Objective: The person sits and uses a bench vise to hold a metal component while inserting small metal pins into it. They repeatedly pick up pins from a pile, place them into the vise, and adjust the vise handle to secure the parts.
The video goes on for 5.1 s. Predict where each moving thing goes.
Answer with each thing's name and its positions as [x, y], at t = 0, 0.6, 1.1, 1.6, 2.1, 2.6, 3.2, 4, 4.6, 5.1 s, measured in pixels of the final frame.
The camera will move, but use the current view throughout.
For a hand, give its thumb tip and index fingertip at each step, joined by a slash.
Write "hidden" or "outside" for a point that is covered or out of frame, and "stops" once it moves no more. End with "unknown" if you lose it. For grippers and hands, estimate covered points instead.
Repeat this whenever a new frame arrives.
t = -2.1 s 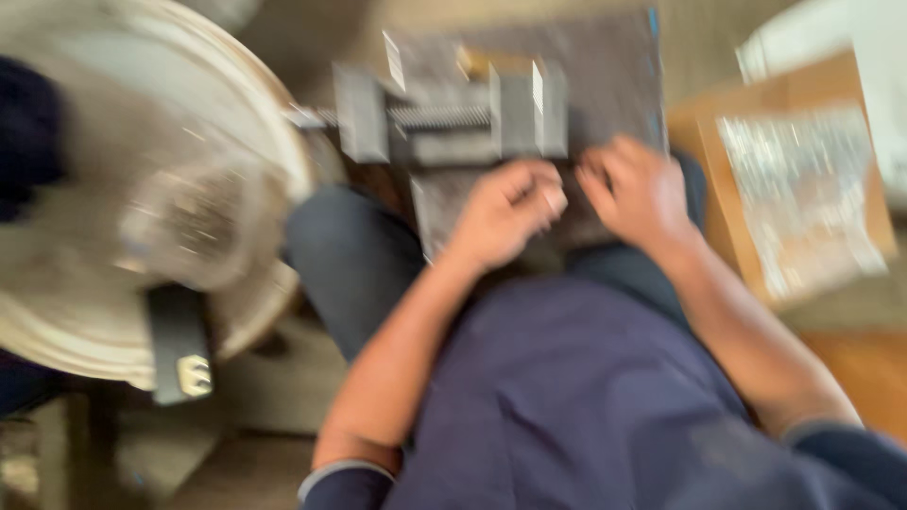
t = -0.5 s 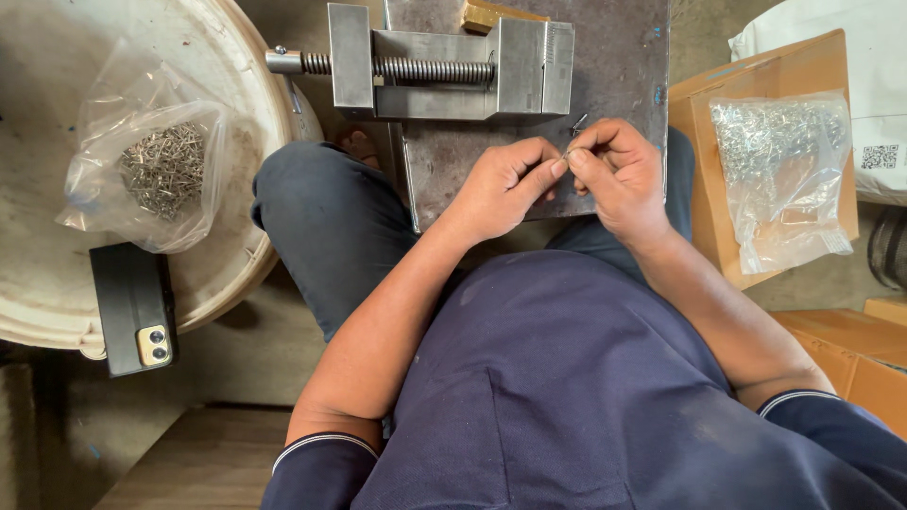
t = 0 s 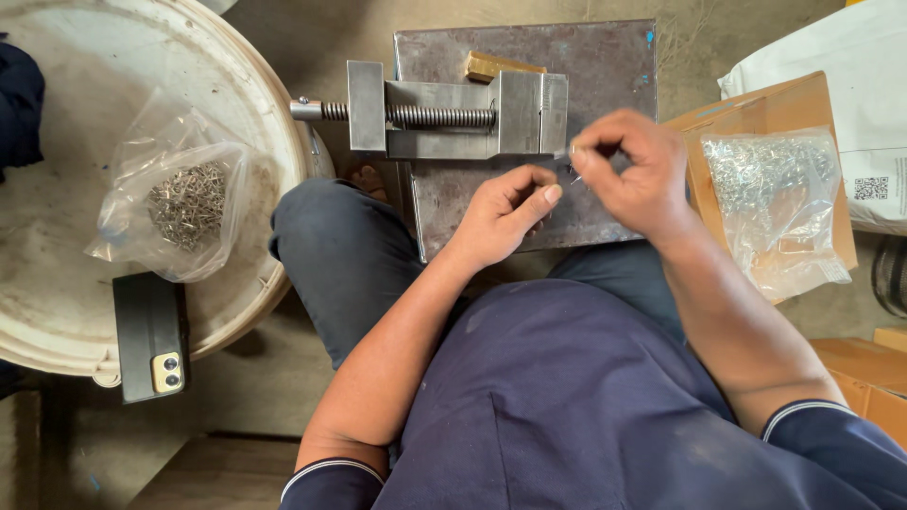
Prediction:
small bent metal pin: [563, 153] [550, 108] [549, 107] [550, 110] [548, 110] [533, 111] stops
small bent metal pin: hidden hidden hidden hidden hidden [579, 178] [564, 165] [581, 231] [591, 193] [598, 165]
left hand: [555, 194]/[556, 197] [560, 204]/[557, 199] [561, 205]/[557, 200] [562, 205]/[557, 198] [564, 206]/[558, 200] [551, 204]/[552, 198] [547, 169]/[548, 167] [584, 158]/[578, 149] [600, 179]/[582, 172] [603, 177]/[596, 173]
right hand: [577, 150]/[582, 148] [558, 104]/[563, 101] [557, 104]/[564, 101] [556, 105]/[563, 102] [553, 109]/[556, 105] [590, 177]/[593, 166] [553, 151]/[566, 150] [520, 190]/[540, 193] [614, 166]/[618, 161] [606, 152]/[617, 154]

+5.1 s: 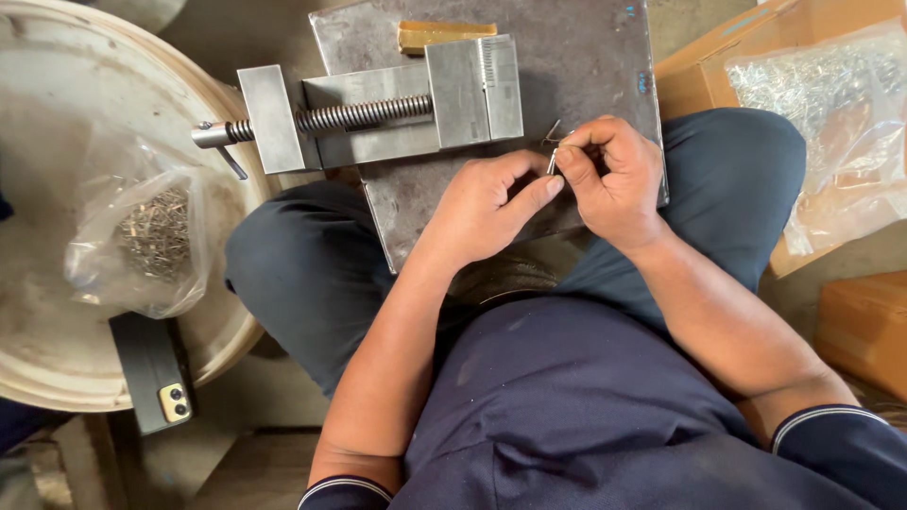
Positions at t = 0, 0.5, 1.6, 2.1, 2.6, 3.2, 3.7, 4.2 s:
small bent metal pin: [553, 160] [536, 152] [475, 69] stops
left hand: [553, 184]/[549, 174] [533, 169]/[525, 172] [525, 177]/[520, 158] [516, 172]/[510, 166] [495, 164]/[490, 161] [504, 164]/[496, 161] [505, 166]/[498, 163] [519, 173]/[507, 143]
right hand: [559, 145]/[573, 145] [553, 149]/[556, 137] [476, 72]/[486, 62] [526, 73]/[532, 64] [554, 128]/[558, 117] [542, 129]/[550, 118] [551, 136]/[555, 126] [563, 137]/[561, 134]

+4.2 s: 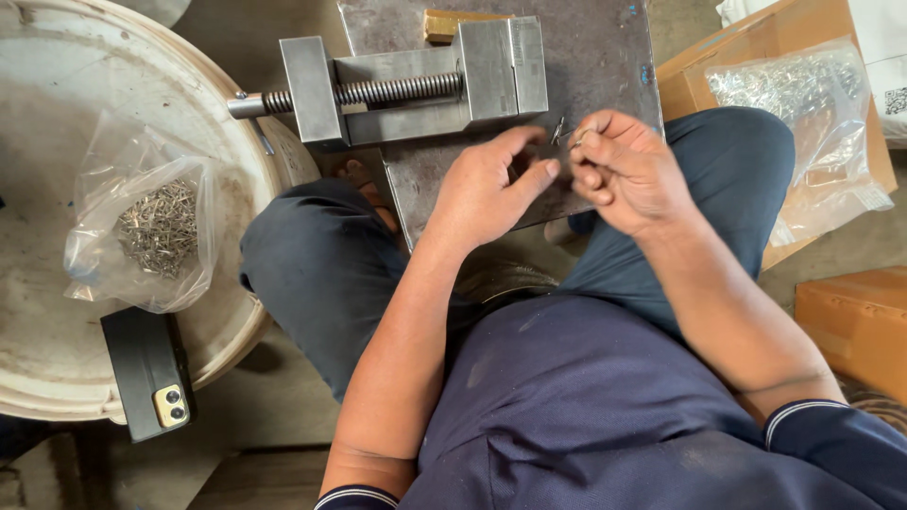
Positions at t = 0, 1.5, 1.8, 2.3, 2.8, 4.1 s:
small bent metal pin: [575, 140] [529, 71] stops
left hand: [552, 166]/[539, 142] [557, 166]/[543, 155] stops
right hand: [589, 138]/[587, 136] [536, 67]/[541, 61] stops

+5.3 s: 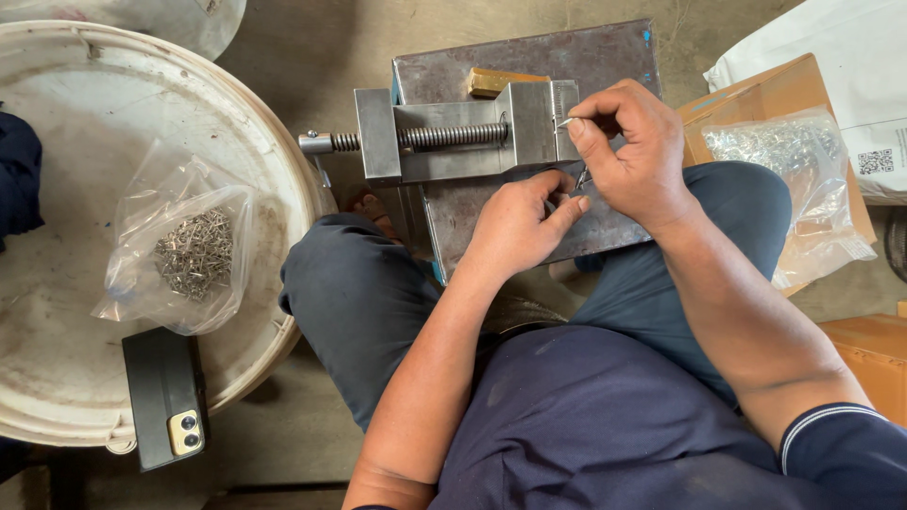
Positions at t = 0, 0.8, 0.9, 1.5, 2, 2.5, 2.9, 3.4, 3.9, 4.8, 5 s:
small bent metal pin: hidden hidden hidden hidden hidden [592, 179] [582, 181] [568, 184] [555, 187] [543, 119] [532, 129]
left hand: [587, 205]/[571, 195] [587, 205]/[571, 193] [587, 204]/[570, 193] [588, 202]/[569, 191] [571, 199]/[561, 188] [573, 198]/[560, 192] [557, 185]/[539, 169] [558, 200]/[552, 193] [561, 198]/[548, 204] [560, 197]/[549, 178] [551, 195]/[544, 181]
right hand: [575, 121]/[581, 116] [572, 115]/[581, 111] [573, 119]/[581, 114] [570, 123]/[574, 114] [609, 155]/[611, 146] [603, 183]/[605, 178] [568, 158]/[574, 161] [562, 190]/[555, 191] [570, 188]/[568, 181] [566, 128]/[564, 121] [589, 154]/[588, 145]

